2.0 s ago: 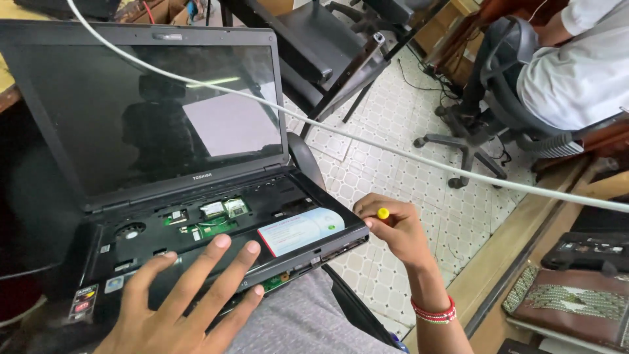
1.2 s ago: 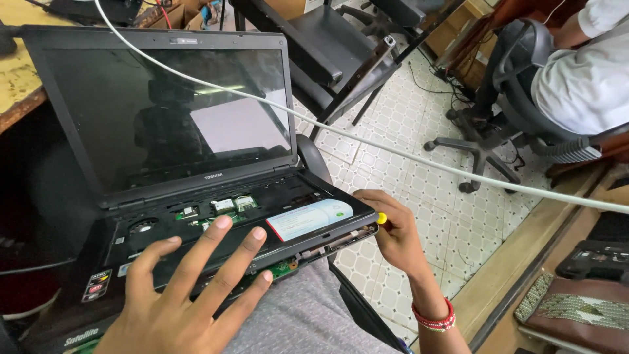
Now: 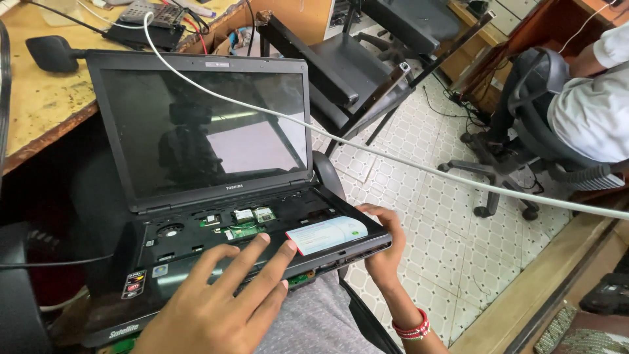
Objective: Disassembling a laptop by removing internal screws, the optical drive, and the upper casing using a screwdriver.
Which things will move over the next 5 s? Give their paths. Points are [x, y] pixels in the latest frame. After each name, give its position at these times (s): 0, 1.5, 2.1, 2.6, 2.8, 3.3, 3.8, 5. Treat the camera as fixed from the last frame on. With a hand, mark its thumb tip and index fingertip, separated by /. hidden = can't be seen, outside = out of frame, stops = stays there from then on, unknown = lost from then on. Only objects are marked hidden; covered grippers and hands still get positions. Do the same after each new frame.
black Toshiba laptop: [234, 186] [235, 185] [228, 190] [228, 189] [229, 185] [222, 187] [222, 187] [198, 185]
black laptop upper casing with stickers: [246, 246] [245, 235] [244, 237] [229, 232] [233, 231] [224, 230] [219, 224] [218, 252]
yellow and red screwdriver: hidden hidden hidden hidden hidden hidden [348, 227] [299, 295]
left hand: [284, 296]/[281, 287] [284, 275]/[281, 272] [225, 292]/[276, 262] [192, 262]/[193, 288] [180, 271]/[193, 284] [178, 271]/[183, 279] [148, 244]/[148, 262] [177, 330]/[29, 314]
right hand: [366, 225]/[366, 213] [348, 219]/[347, 200] [327, 222]/[323, 203] [309, 217]/[305, 208] [309, 215]/[305, 207] [330, 224]/[322, 219] [348, 228]/[338, 226] [277, 313]/[258, 275]

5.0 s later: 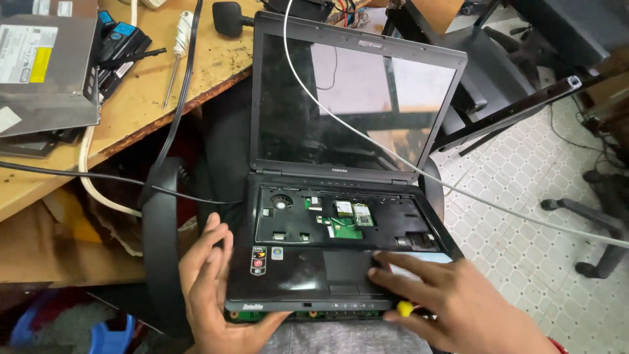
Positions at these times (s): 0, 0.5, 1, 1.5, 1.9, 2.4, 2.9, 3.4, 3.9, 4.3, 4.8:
black Toshiba laptop: [339, 170] [327, 171] [333, 168] [342, 158] [366, 100] [335, 67] [324, 88] [325, 93] [333, 82] [326, 95] [333, 121]
black laptop upper casing with stickers: [342, 241] [334, 241] [338, 245] [337, 240] [352, 200] [325, 175] [318, 188] [321, 192] [320, 187] [322, 189] [323, 198]
yellow and red screwdriver: [408, 309] [400, 332] [467, 238] [490, 99] [619, 65] [572, 47] [569, 76] [592, 93] [627, 85] [543, 76] [493, 89]
left hand: [295, 301]/[206, 250] [262, 286]/[222, 222] [249, 303]/[236, 221] [244, 275]/[236, 210] [247, 215]/[233, 159] [227, 199]/[214, 144] [223, 221]/[211, 163] [218, 227]/[207, 166] [222, 211]/[211, 153] [220, 206]/[222, 158] [255, 201]/[250, 164]
right hand: [380, 317]/[367, 273] [391, 303]/[373, 283] [470, 192]/[460, 199] [482, 87]/[478, 96] [618, 25]/[595, 50] [572, 8]/[544, 42] [570, 51]/[555, 52] [593, 68]/[574, 83] [619, 55]/[622, 44] [531, 46]/[524, 73] [480, 70]/[477, 76]

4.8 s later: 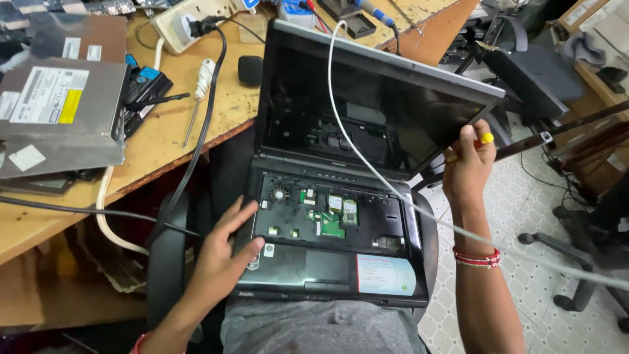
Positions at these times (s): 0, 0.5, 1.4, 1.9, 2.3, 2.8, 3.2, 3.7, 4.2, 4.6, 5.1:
yellow and red screwdriver: [481, 142] [381, 194] [347, 194] [348, 193] [347, 193] [341, 196] [334, 190] stops
left hand: [264, 240]/[259, 203] [295, 264]/[288, 217] [294, 266]/[292, 237] [301, 305]/[307, 255] [297, 307]/[306, 256] [298, 304]/[305, 256] [297, 303]/[306, 256] [294, 304]/[305, 257] [308, 288]/[311, 245] [323, 273]/[318, 239] [310, 263]/[312, 235]
right hand: [468, 125]/[466, 130] [353, 201]/[360, 197] [332, 200]/[341, 192] [327, 195]/[342, 199] [322, 200]/[342, 200] [322, 197]/[339, 198] [335, 194]/[334, 206] [329, 195]/[334, 203] [330, 200]/[324, 204] [332, 198]/[328, 197] [332, 197]/[329, 190]

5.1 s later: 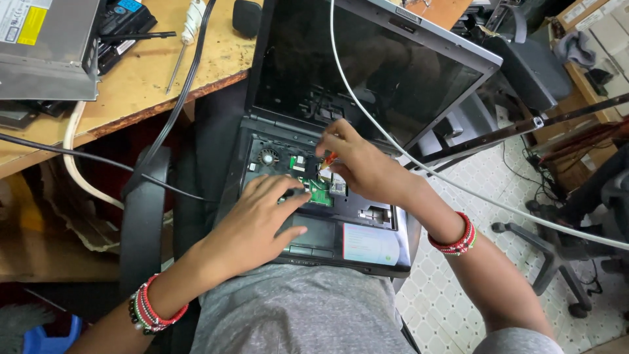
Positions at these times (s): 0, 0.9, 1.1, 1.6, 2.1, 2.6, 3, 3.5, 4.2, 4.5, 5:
yellow and red screwdriver: [330, 159] [336, 161] [338, 158] [335, 156] [336, 158] [344, 154] [319, 162] [352, 166] [406, 200] [427, 239] [429, 241]
left hand: [302, 229]/[306, 201] [301, 210]/[309, 191] [301, 210]/[309, 190] [304, 209]/[311, 190] [306, 207]/[311, 186] [302, 196]/[305, 174] [301, 180]/[301, 177] outside [100, 219]/[85, 175] [238, 266]/[221, 196] [238, 264]/[228, 206]
right hand: [329, 163]/[326, 156] [328, 166]/[331, 166] [327, 159]/[330, 156] [326, 166]/[324, 163] [335, 160]/[335, 158] [345, 161]/[339, 162] [328, 173]/[325, 172] [355, 178]/[354, 170] [415, 211]/[405, 194] [410, 241]/[414, 226] [416, 239]/[413, 227]

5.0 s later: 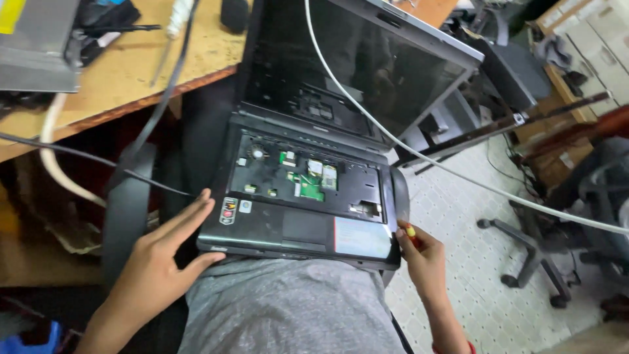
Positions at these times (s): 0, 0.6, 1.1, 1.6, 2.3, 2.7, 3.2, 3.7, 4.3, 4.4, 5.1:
black Toshiba laptop: [320, 129] [319, 125] [320, 125] [319, 127] [320, 125] [319, 128] [321, 126] [315, 125] [318, 123] [318, 122] [358, 144]
black laptop upper casing with stickers: [308, 200] [306, 192] [310, 183] [310, 188] [308, 192] [309, 190] [315, 176] [303, 183] [311, 179] [306, 183] [327, 198]
yellow and red screwdriver: [410, 231] [408, 215] [419, 196] [421, 198] [409, 185] [399, 166] [410, 157] [398, 161] [469, 101] [451, 93] [515, 127]
left hand: [217, 259]/[206, 199] [218, 239]/[208, 190] [224, 223]/[209, 179] [212, 242]/[207, 202] [234, 152]/[213, 128] [236, 135]/[223, 123] [237, 120]/[225, 117] [232, 123]/[222, 112] [229, 126]/[222, 113] [229, 130]/[223, 115] [272, 138]/[270, 125]
right hand: [397, 230]/[394, 218] [397, 223]/[389, 214] [411, 205]/[404, 205] [410, 210]/[402, 200] [400, 191]/[395, 198] [390, 169]/[391, 165] [389, 167]/[385, 163] [388, 170]/[389, 159] [451, 98]/[457, 81] [439, 95]/[442, 85] [504, 122]/[498, 114]

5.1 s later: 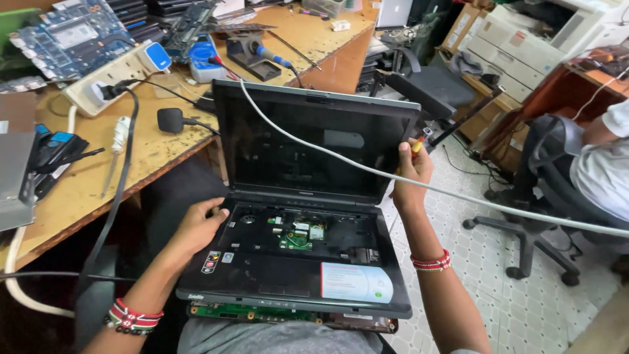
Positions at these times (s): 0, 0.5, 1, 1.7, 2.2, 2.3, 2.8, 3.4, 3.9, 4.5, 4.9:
black Toshiba laptop: [307, 194] [317, 206] [320, 206] [318, 206] [332, 210] [336, 213] [323, 210] [326, 198] [352, 182] [342, 169] [339, 166]
black laptop upper casing with stickers: [297, 250] [304, 260] [311, 257] [303, 256] [321, 258] [322, 256] [310, 262] [299, 260] [252, 237] [274, 234] [288, 249]
yellow and red screwdriver: [417, 147] [420, 159] [427, 160] [416, 156] [437, 163] [447, 162] [417, 157] [412, 162] [420, 168] [417, 176] [424, 191]
left hand: [229, 211]/[225, 200] [252, 219]/[243, 208] [252, 220]/[241, 208] [252, 219]/[250, 221] [256, 218]/[247, 209] [258, 221]/[250, 210] [256, 226]/[246, 208] [243, 207]/[243, 196] [139, 204]/[152, 189] [173, 237]/[176, 222] [192, 241]/[191, 224]
right hand: [407, 145]/[402, 140] [416, 158]/[414, 154] [417, 159]/[413, 157] [417, 156]/[416, 175] [412, 153]/[416, 159] [411, 156]/[415, 160] [407, 156]/[404, 162] [411, 163]/[411, 165] [410, 167]/[407, 176] [408, 178]/[407, 173] [400, 189]/[391, 196]

